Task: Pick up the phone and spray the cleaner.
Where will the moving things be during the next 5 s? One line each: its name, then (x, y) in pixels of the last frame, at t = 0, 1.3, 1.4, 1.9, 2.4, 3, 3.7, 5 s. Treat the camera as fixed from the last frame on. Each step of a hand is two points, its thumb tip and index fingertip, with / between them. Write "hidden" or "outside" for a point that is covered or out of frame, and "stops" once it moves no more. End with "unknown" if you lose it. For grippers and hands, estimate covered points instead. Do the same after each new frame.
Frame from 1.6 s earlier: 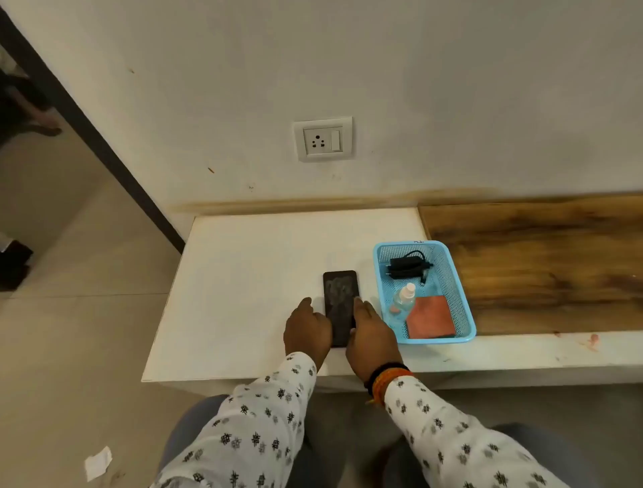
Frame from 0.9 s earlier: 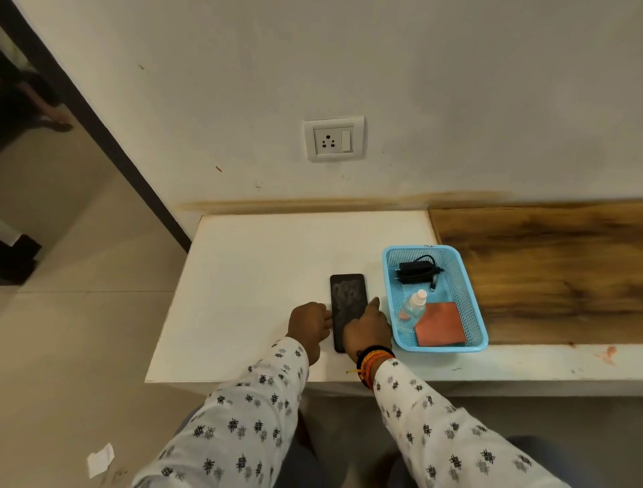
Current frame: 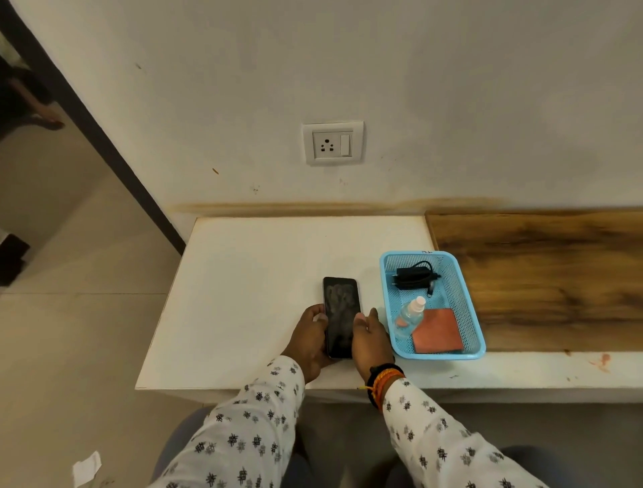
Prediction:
black smartphone: (342, 317) (352, 247) (352, 238) (344, 224) (345, 229) (344, 250) (341, 214) (347, 216)
small clear spray bottle: (411, 315) (411, 315) (411, 315) (411, 315) (411, 316) (432, 302) (439, 255) (394, 207)
left hand: (327, 317)/(336, 309) (311, 234)/(360, 237) (314, 227)/(361, 229) (313, 220)/(356, 217) (321, 225)/(373, 225) (318, 244)/(363, 244) (306, 204)/(361, 204) (312, 208)/(363, 207)
right hand: (361, 313)/(374, 305) (389, 279)/(382, 252) (388, 272)/(381, 243) (405, 253)/(401, 233) (404, 338)/(415, 300) (412, 308)/(423, 298) (413, 246)/(455, 155) (362, 188)/(374, 120)

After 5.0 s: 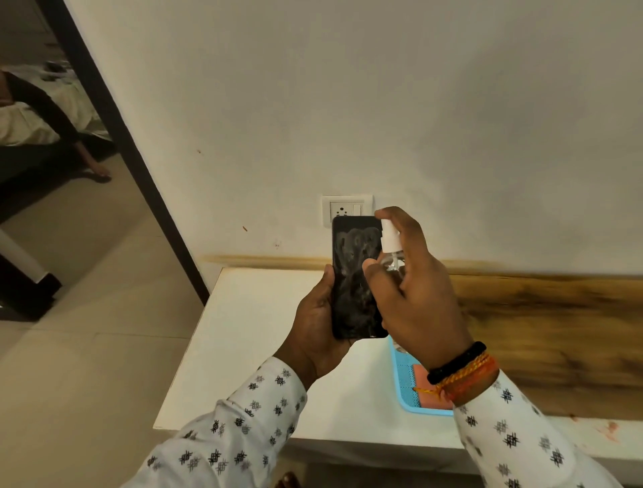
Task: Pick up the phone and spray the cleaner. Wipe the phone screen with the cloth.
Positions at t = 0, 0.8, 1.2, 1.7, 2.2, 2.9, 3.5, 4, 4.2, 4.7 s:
black smartphone: (358, 277) (356, 278) (353, 270) (356, 268) (354, 272) (345, 273) (338, 273) (342, 278) (351, 281) (358, 289)
small clear spray bottle: (393, 274) (416, 280) (422, 335) (404, 358) (425, 344) (414, 339) (376, 340) (377, 350) stops
left hand: (330, 268)/(371, 270) (326, 271)/(369, 271) (324, 263)/(367, 263) (323, 262)/(370, 260) (325, 266)/(368, 263) (315, 268)/(360, 266) (309, 268)/(353, 266) (315, 270)/(358, 268) (325, 274)/(366, 274) (333, 283)/(373, 284)
right hand: (369, 258)/(378, 214) (393, 264)/(407, 223) (392, 325)/(409, 280) (370, 352)/(389, 306) (394, 332)/(417, 291) (393, 327)/(406, 303) (367, 357)/(369, 330) (384, 353)/(381, 321) (427, 342)/(417, 331) (434, 368)/(432, 369)

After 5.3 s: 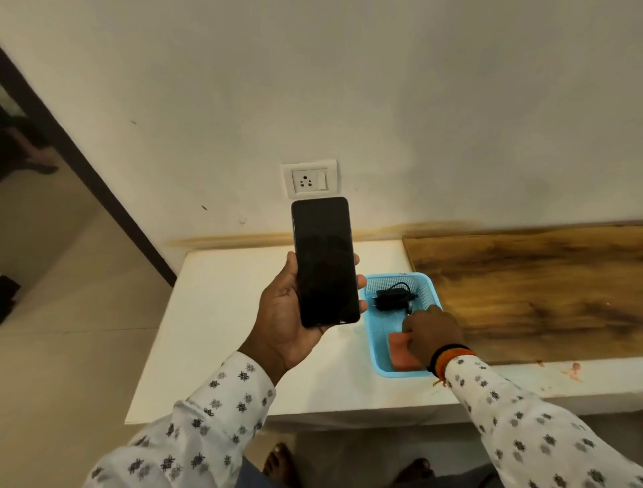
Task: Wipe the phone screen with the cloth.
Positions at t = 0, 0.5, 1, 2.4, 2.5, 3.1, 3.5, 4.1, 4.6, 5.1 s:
black smartphone: (325, 262) (326, 248) (321, 240) (307, 243) (312, 244) (301, 237) (307, 234) (322, 253) (319, 257) (321, 250)
orange cleaning cloth: (407, 351) (379, 265) (335, 162) (246, 295) (267, 260) (242, 351) (260, 279) (290, 191) (227, 160) (277, 153)
left hand: (297, 256)/(344, 253) (295, 241)/(344, 239) (290, 231)/(339, 228) (271, 238)/(320, 236) (278, 238)/(327, 236) (268, 229)/(322, 226) (279, 230)/(329, 224) (292, 248)/(333, 240) (297, 251)/(334, 245) (291, 243)/(337, 236)
right hand: (416, 333)/(408, 332) (393, 263)/(386, 257) (374, 170)/(365, 176) (343, 290)/(329, 261) (339, 278)/(328, 243) (333, 335)/(314, 306) (358, 301)/(361, 262) (351, 226)/(353, 200) (298, 208)/(287, 184) (360, 193)/(339, 161)

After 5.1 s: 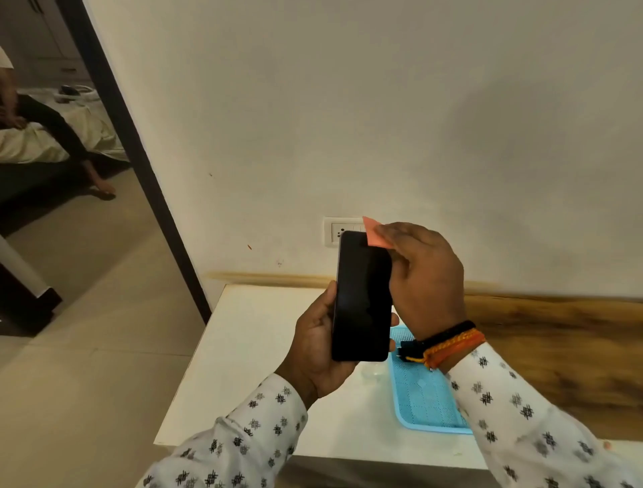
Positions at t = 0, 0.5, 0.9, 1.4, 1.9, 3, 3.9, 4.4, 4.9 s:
black smartphone: (363, 296) (356, 288) (356, 287) (363, 280) (344, 276) (371, 269) (344, 276) (357, 287) (360, 296)
orange cleaning cloth: (377, 234) (389, 289) (387, 317) (359, 307) (392, 315) (350, 262) (383, 304) (348, 257) (357, 236)
left hand: (338, 288)/(376, 285) (331, 279)/(367, 276) (330, 278)/(371, 279) (336, 275)/(387, 286) (321, 270)/(365, 270) (344, 279)/(377, 280) (321, 269)/(368, 268) (349, 293)/(374, 286) (345, 287)/(374, 283)
right hand: (401, 252)/(385, 225) (391, 324)/(390, 293) (381, 358)/(379, 327) (348, 338)/(344, 312) (400, 343)/(390, 316) (344, 291)/(342, 264) (378, 340)/(383, 306) (334, 283)/(332, 260) (349, 255)/(348, 236)

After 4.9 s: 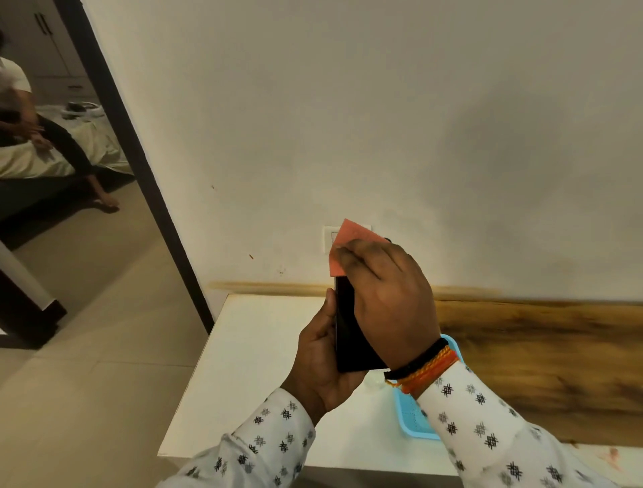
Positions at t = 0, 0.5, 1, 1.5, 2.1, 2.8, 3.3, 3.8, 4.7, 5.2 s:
black smartphone: (360, 305) (358, 302) (350, 302) (363, 311) (333, 300) (325, 303) (333, 311) (334, 314) (318, 368) (308, 401)
orange cleaning cloth: (355, 247) (390, 261) (368, 344) (362, 262) (367, 368) (380, 433) (366, 425) (368, 430) (373, 425) (370, 424)
left hand: (345, 296)/(373, 292) (338, 293)/(374, 291) (322, 291)/(370, 296) (342, 300)/(376, 298) (310, 287)/(353, 289) (305, 291)/(346, 290) (314, 297)/(355, 299) (314, 300)/(356, 303) (302, 360)/(318, 360) (291, 389)/(300, 395)
right hand: (347, 266)/(346, 247) (396, 278)/(386, 258) (357, 367)/(349, 346) (358, 279)/(354, 262) (365, 379)/(351, 366) (385, 445)/(387, 412) (370, 439)/(369, 408) (379, 436)/(377, 429) (380, 437)/(378, 419) (376, 441)/(374, 415)

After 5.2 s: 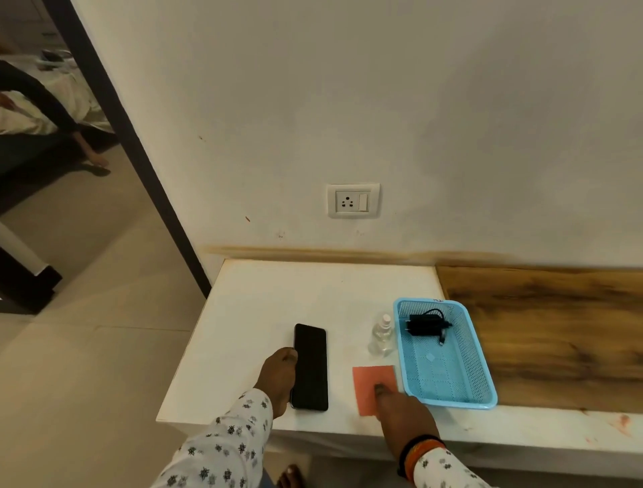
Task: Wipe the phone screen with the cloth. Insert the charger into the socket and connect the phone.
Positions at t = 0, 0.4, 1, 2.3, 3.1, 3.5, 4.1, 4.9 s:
black charger with cable: (427, 324) (427, 324) (427, 324) hidden (420, 257) (374, 260) (359, 289) (320, 308)
left hand: (293, 355)/(302, 361) (291, 363)/(300, 364) (304, 358)/(301, 361) (436, 324)/(433, 323) (409, 260)/(410, 252) (364, 266)/(371, 253) (351, 288)/(361, 281) (323, 299)/(328, 280)
right hand: (381, 407)/(379, 381) (385, 403)/(379, 383) (384, 369)/(385, 375) (437, 324)/(432, 316) (425, 269)/(427, 238) (393, 261)/(385, 257) (388, 271)/(376, 268) (419, 237)/(414, 237)

